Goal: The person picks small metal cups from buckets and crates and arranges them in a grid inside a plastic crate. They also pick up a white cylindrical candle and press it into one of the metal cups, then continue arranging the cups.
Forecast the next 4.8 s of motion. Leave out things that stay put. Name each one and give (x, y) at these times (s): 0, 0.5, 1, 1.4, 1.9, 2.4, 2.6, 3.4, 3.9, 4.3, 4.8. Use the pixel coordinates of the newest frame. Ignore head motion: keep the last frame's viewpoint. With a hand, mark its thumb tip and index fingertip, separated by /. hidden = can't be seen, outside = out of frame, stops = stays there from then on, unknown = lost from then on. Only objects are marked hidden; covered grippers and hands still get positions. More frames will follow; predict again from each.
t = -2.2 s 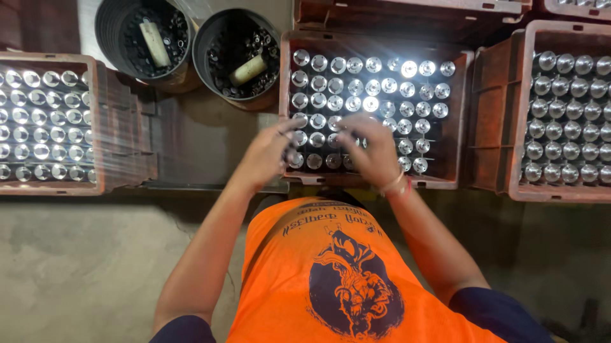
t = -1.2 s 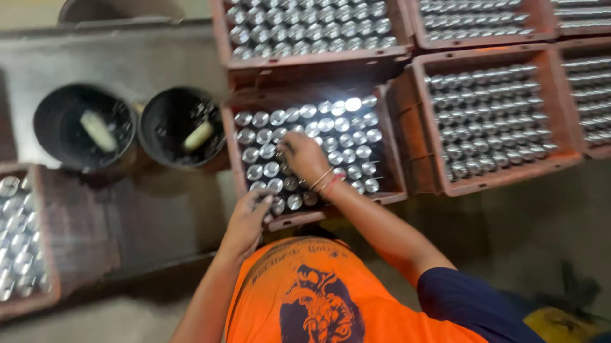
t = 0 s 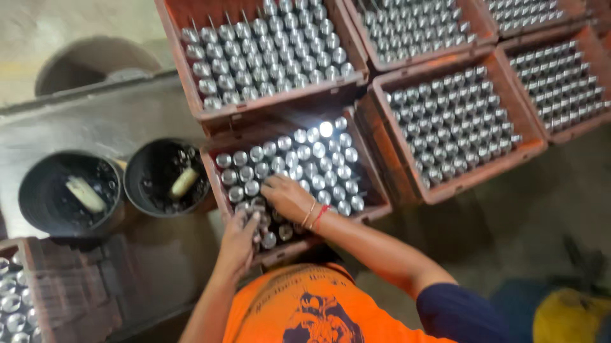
handful of small dark metal cups: (255, 221) (254, 238) (241, 232) (271, 228) (249, 231) (267, 220) (275, 230) (254, 227) (266, 221) (247, 233) (265, 233)
left hand: (258, 215)/(263, 212) (255, 239)/(260, 234) (248, 228)/(246, 223) (276, 222)/(273, 215) (247, 220)/(249, 210) (272, 210)/(271, 199) (281, 218)/(282, 220) (256, 216)/(257, 215) (272, 214)/(265, 209) (243, 225)/(245, 217) (266, 224)/(266, 221)
right hand: (270, 197)/(268, 195) (274, 225)/(270, 218) (241, 238)/(228, 223) (288, 222)/(279, 213) (266, 184)/(266, 185) (276, 212)/(266, 199) (283, 225)/(280, 212) (282, 212)/(284, 208) (281, 209)/(280, 206) (282, 222)/(282, 219) (279, 221)/(273, 216)

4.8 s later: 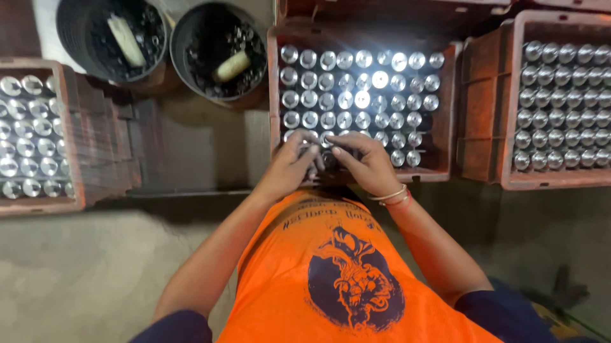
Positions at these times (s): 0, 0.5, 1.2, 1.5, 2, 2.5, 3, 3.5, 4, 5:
handful of small dark metal cups: (311, 157) (305, 157) (318, 146) (334, 138) (315, 135) (329, 127) (327, 135) (319, 141) (318, 136) (318, 135)
left hand: (316, 149)/(316, 144) (307, 149)/(312, 144) (323, 145)/(322, 126) (338, 138)/(333, 119) (314, 118)/(321, 119) (328, 105)/(332, 99) (330, 112)/(337, 112) (319, 123)/(327, 127) (320, 122)/(326, 116) (324, 128)/(330, 114)
right hand: (334, 151)/(328, 142) (334, 159)/(336, 155) (335, 148)/(334, 148) (348, 135)/(345, 134) (358, 72)/(355, 68) (342, 125)/(342, 105) (361, 84)/(361, 78) (352, 79)/(351, 74) (372, 107)/(355, 85) (356, 117)/(347, 106)

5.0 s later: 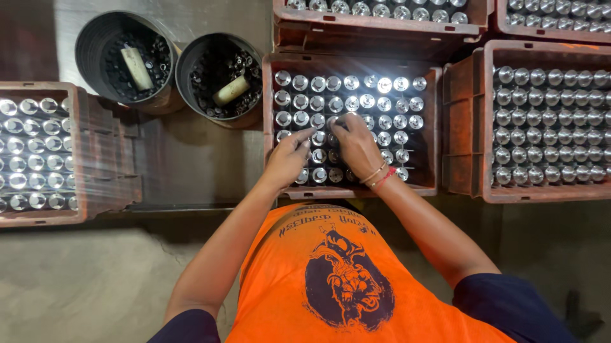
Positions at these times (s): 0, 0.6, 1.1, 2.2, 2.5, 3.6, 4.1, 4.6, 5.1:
handful of small dark metal cups: (305, 150) (320, 145) hidden hidden hidden hidden hidden hidden hidden
handful of small dark metal cups: hidden hidden hidden hidden hidden hidden (207, 76) (325, 155) (308, 158)
left hand: (311, 143)/(317, 130) (330, 144)/(327, 131) (315, 144)/(311, 127) (231, 132)/(219, 105) (204, 97)/(196, 80) (218, 44)/(214, 47) (217, 55)/(219, 74) (338, 154)/(330, 155) (313, 143)/(322, 139)
right hand: (341, 133)/(332, 122) (341, 151)/(340, 142) (336, 157)/(337, 152) (330, 159)/(330, 157) (326, 159)/(326, 159) (343, 143)/(348, 139) (350, 145)/(356, 138) (345, 146)/(344, 144) (355, 87)/(356, 85)

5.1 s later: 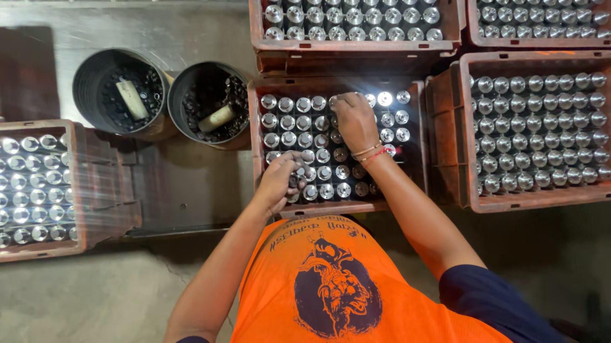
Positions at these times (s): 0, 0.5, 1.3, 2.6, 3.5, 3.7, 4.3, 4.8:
handful of small dark metal cups: (295, 178) (309, 168) (305, 170) (310, 164) (318, 166) (318, 164) (325, 149) (326, 154)
left hand: (299, 164)/(307, 159) (315, 152)/(321, 156) (308, 148)/(313, 164) (318, 147)/(318, 150) (325, 152)/(328, 155) (324, 150)/(328, 149) (337, 143)/(331, 143) (324, 136)/(333, 142)
right hand: (336, 108)/(336, 105) (327, 150)/(324, 135) (339, 119)/(342, 117) (336, 139)/(336, 129) (355, 99)/(362, 95) (356, 98)/(358, 101) (347, 151)/(348, 133) (356, 117)/(359, 114)

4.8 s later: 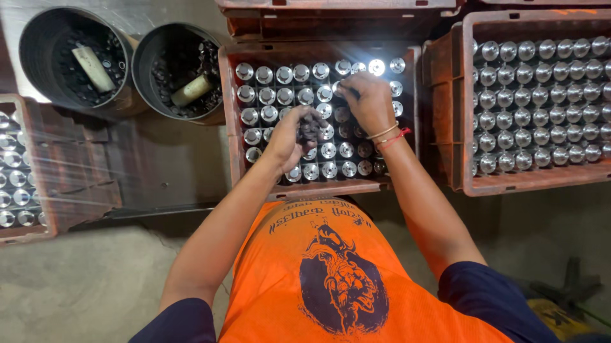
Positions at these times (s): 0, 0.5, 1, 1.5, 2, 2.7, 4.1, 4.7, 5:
handful of small dark metal cups: (307, 131) (313, 127) (326, 142) (301, 138) (300, 138) (303, 151) (293, 146) (294, 152) (307, 152)
left hand: (304, 110)/(314, 117) (320, 107)/(328, 113) (331, 117)/(340, 129) (301, 110)/(312, 127) (305, 113)/(311, 134) (310, 124)/(315, 149) (296, 130)/(301, 131) (296, 135)/(301, 133) (306, 132)/(312, 135)
right hand: (340, 88)/(343, 84) (347, 101)/(338, 90) (342, 123)/(340, 112) (347, 116)/(341, 107) (348, 117)/(343, 117) (322, 126)/(322, 119) (331, 133)/(337, 119) (332, 141)/(332, 138) (333, 148)/(329, 133)

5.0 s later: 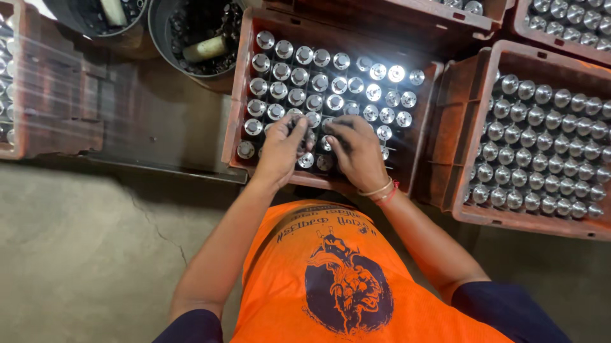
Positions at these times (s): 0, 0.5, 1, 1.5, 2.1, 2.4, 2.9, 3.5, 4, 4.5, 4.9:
handful of small dark metal cups: (302, 139) (290, 133) (288, 141) (290, 165) (265, 150) (272, 152) (291, 153) (286, 155) (302, 152) (321, 148) (303, 139)
left hand: (306, 119)/(311, 123) (301, 117)/(310, 123) (298, 121)/(298, 142) (309, 151)/(302, 168) (279, 124)/(276, 149) (283, 145)/(279, 153) (305, 155)/(302, 155) (297, 143)/(302, 149) (315, 135)/(317, 144) (339, 148)/(338, 151) (316, 115)/(321, 138)
right hand: (329, 140)/(328, 124) (330, 136)/(334, 129) (322, 164)/(319, 154) (304, 160)/(308, 143) (308, 171)/(303, 168) (300, 163)/(299, 160) (319, 163)/(325, 161) (316, 165)/(313, 161) (328, 163)/(325, 162) (340, 159)/(345, 141) (347, 130)/(352, 130)

